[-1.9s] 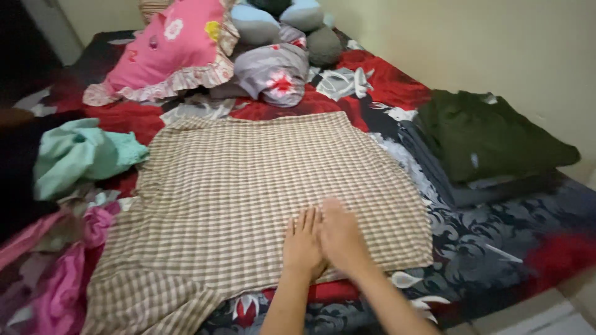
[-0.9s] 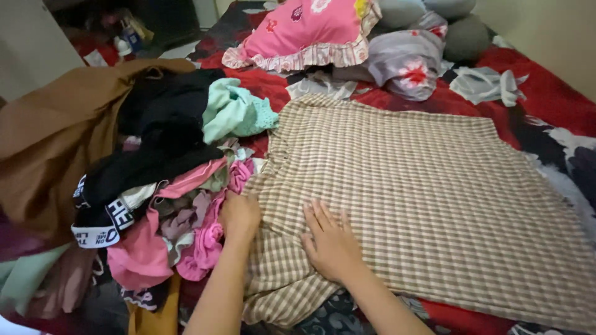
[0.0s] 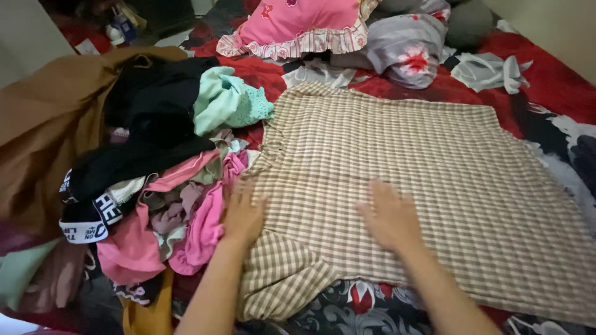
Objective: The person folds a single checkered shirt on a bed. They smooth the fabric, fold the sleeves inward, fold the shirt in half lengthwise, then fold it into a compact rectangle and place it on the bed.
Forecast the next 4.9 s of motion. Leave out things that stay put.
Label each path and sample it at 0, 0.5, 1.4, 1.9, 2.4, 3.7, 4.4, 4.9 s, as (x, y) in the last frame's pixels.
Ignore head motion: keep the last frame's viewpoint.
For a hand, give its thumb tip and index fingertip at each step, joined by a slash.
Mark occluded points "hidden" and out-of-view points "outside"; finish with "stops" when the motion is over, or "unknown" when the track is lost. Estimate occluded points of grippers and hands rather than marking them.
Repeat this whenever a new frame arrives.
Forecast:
left hand: (262, 198)/(247, 179) (327, 211)/(321, 189) (337, 225)/(330, 201) (363, 247)/(354, 214) (374, 220)/(364, 195) (372, 185)/(364, 167) (297, 190)/(282, 172) (305, 213)/(277, 191)
right hand: (358, 203)/(375, 179) (332, 216)/(335, 194) (377, 243)/(366, 226) (383, 255)/(376, 237) (381, 226)/(383, 205) (383, 187)/(393, 168) (450, 210)/(476, 196) (400, 224)/(423, 204)

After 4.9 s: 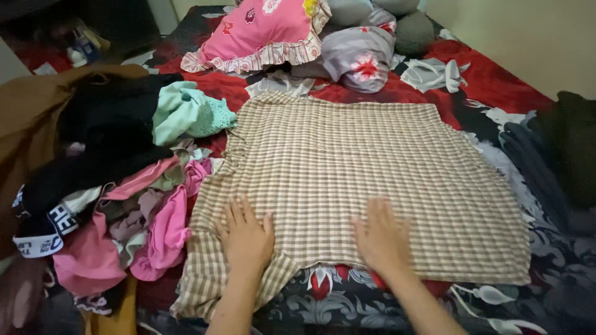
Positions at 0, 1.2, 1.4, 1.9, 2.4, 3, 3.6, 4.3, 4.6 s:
left hand: (268, 215)/(240, 196) (361, 223)/(348, 202) (370, 224)/(352, 199) (375, 206)/(361, 182) (374, 210)/(364, 184) (376, 178)/(364, 157) (372, 160)/(355, 138) (320, 127)/(311, 116) (283, 120)/(276, 108)
right hand: (356, 216)/(377, 195) (391, 220)/(399, 201) (386, 218)/(391, 194) (432, 188)/(448, 178) (401, 166)/(414, 151) (371, 166)/(370, 150) (407, 129)/(422, 120) (400, 124)/(418, 115) (374, 119)/(383, 103)

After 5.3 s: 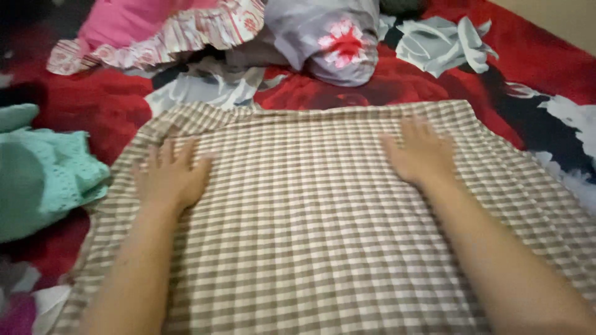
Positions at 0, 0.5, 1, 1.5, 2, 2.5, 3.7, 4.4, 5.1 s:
beige checkered shirt: (317, 228) (317, 228) (317, 228) (317, 228) (343, 276) (340, 231) (322, 198) (310, 208) (309, 208)
left hand: (209, 158)/(191, 137) (231, 179)/(221, 155) (193, 245)/(166, 217) outside outside outside outside (198, 275)/(174, 240) (75, 302)/(61, 299)
right hand: (383, 137)/(408, 114) (254, 189)/(262, 161) (263, 241)/(285, 202) outside outside outside/(545, 334) (527, 237)/(545, 223) (504, 268)/(514, 221) (529, 257)/(534, 232)

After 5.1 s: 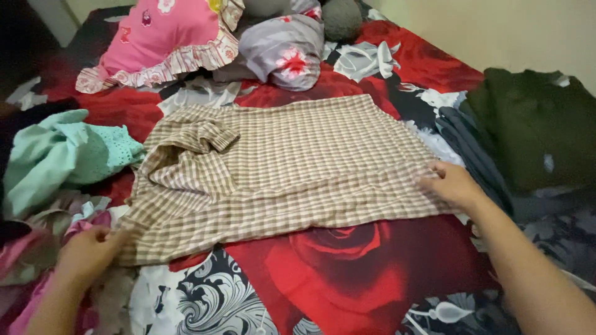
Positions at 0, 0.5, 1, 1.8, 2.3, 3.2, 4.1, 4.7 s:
beige checkered shirt: (284, 175) (284, 175) (281, 174) (273, 170) (289, 194) (288, 197) stops
left hand: (127, 233)/(113, 237) (115, 214)/(121, 221) (107, 204)/(112, 214) (108, 215)/(104, 221) (130, 273)/(125, 273) (143, 206)/(145, 208) (292, 244)/(289, 225) (195, 246)/(170, 223)
right hand: (416, 182)/(423, 170) (417, 165)/(421, 166) (411, 162)/(416, 169) (412, 169)/(417, 177) (437, 208)/(463, 201) (407, 189)/(412, 183) (299, 239)/(298, 222) (416, 203)/(433, 183)

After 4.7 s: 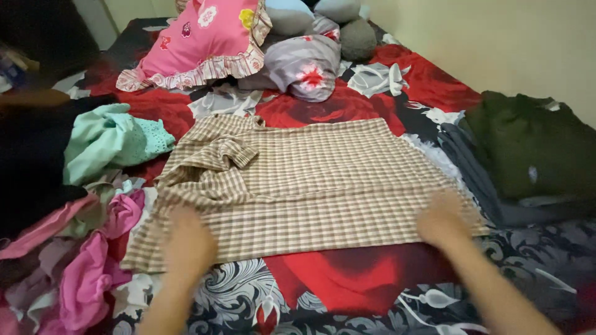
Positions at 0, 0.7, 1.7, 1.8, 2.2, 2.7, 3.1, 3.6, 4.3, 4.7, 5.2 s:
beige checkered shirt: (300, 191) (300, 191) (300, 191) (300, 191) (300, 191) (300, 191) (294, 186) (276, 190) (309, 198) (308, 195) (303, 194)
left hand: (213, 228)/(193, 206) (238, 233)/(220, 209) (271, 234)/(259, 209) (244, 234)/(230, 207) (200, 242)/(179, 219) (204, 226)/(181, 220) (211, 224)/(186, 217) (199, 218)/(152, 208) (177, 265)/(175, 256) (166, 238)/(161, 223) (295, 228)/(289, 209)
right hand: (417, 210)/(434, 193) (383, 208)/(399, 183) (299, 226)/(305, 199) (332, 213)/(344, 188) (387, 206)/(404, 189) (243, 198)/(253, 175) (244, 161)/(251, 151) (355, 69)/(360, 59) (414, 231)/(409, 220) (392, 208)/(389, 199) (292, 221)/(298, 204)

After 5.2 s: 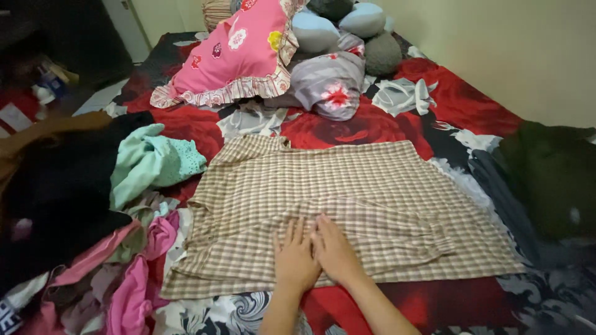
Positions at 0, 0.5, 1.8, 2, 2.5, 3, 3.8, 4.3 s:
left hand: (318, 241)/(312, 221) (251, 226)/(233, 209) (294, 243)/(285, 219) (239, 249)/(224, 227) (303, 244)/(295, 217) (220, 248)/(196, 226) (328, 221)/(324, 203) (272, 229)/(254, 205)
right hand: (314, 234)/(320, 217) (377, 210)/(393, 192) (310, 243)/(320, 218) (362, 235)/(378, 211) (311, 251)/(319, 223) (391, 234)/(413, 211) (333, 215)/(344, 195) (382, 219)/(396, 199)

